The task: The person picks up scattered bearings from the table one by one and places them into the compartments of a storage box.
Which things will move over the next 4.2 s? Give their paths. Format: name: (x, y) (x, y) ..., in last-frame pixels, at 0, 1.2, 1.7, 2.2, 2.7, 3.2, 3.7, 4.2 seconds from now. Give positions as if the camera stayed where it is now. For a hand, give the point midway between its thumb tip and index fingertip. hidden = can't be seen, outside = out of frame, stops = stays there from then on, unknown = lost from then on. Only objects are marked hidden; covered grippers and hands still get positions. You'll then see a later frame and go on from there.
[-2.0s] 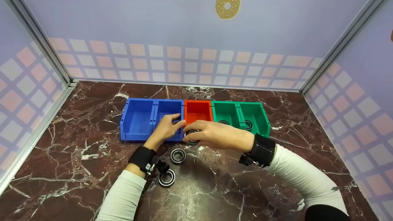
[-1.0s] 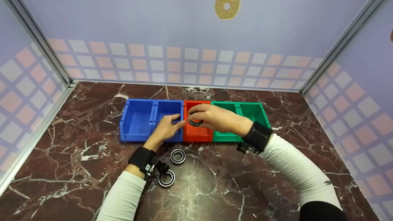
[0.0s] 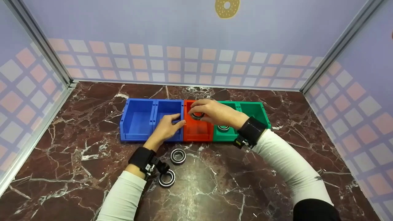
black and silver ball bearing: (198, 114) (196, 120) (196, 122) (195, 123) stops
right hand: (193, 114) (191, 120) (191, 122) (191, 123) stops

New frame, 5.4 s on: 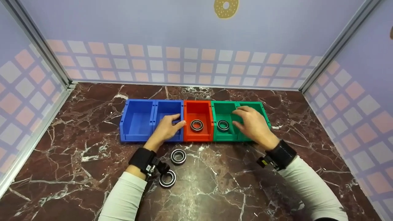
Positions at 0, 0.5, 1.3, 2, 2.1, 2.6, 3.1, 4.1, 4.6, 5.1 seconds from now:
left hand: (181, 115) (181, 115) (180, 115) (183, 137) (184, 142) (185, 153) (186, 154) (183, 158) stops

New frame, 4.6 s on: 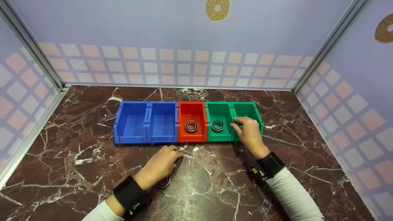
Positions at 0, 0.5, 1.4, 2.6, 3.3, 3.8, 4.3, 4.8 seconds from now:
black and silver ball bearing: (175, 158) (175, 158) (171, 148) (165, 124) (163, 119) (163, 119) (165, 119) (167, 121)
left hand: (177, 159) (177, 156) (176, 147) (169, 123) (167, 118) stops

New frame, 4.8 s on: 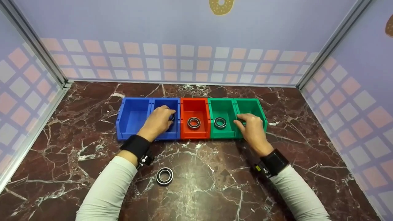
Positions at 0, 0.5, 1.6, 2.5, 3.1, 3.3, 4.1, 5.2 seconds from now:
left hand: (172, 115) (171, 117) (170, 118) (169, 119) (170, 119) (171, 120) (174, 128) (174, 177)

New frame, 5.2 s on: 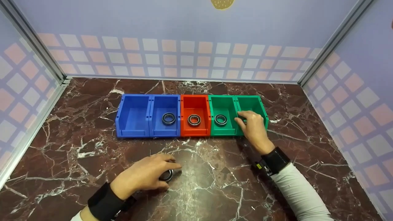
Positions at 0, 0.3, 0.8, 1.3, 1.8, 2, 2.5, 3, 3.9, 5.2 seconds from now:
black and silver ball bearing: (165, 174) (166, 175) (167, 175) (167, 175) (167, 175) (167, 175) (164, 172) (159, 169) (146, 161) (137, 150)
left hand: (174, 174) (172, 177) (165, 179) (166, 176) (166, 176) (165, 176) (164, 174) (158, 171) (146, 163) (139, 149)

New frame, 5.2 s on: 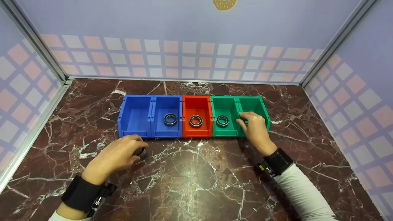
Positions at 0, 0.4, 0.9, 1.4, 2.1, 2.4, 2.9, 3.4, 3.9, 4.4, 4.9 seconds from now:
black and silver ball bearing: (139, 150) (137, 144) (138, 137) (137, 131) (136, 123) (135, 121) (135, 117) (138, 116) (140, 117) stops
left hand: (141, 149) (140, 143) (140, 136) (139, 130) (139, 122) (139, 119) (140, 116) (141, 114) stops

